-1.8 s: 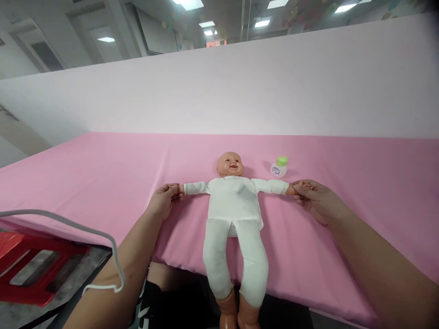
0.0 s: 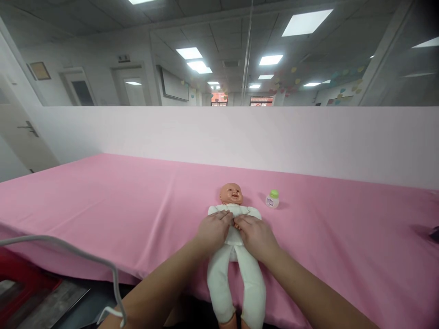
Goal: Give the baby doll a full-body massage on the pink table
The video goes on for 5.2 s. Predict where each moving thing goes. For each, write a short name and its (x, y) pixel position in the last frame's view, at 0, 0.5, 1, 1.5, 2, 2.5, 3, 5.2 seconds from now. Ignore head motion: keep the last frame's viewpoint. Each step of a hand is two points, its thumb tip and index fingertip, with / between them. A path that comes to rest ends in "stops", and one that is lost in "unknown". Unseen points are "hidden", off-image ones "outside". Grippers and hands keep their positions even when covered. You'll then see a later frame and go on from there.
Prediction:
left hand: (227, 226)/(234, 214) (194, 202)/(194, 196) (187, 206)/(187, 206) (214, 210)/(215, 200) (223, 222)/(227, 210) (186, 206)/(187, 206) (185, 206)/(186, 206) (197, 201)/(197, 198)
right hand: (244, 227)/(232, 223) (275, 205)/(275, 206) (284, 212)/(285, 214) (257, 212)/(257, 204) (246, 225)/(238, 217) (281, 206)/(282, 207) (288, 209)/(288, 210) (274, 205)/(277, 202)

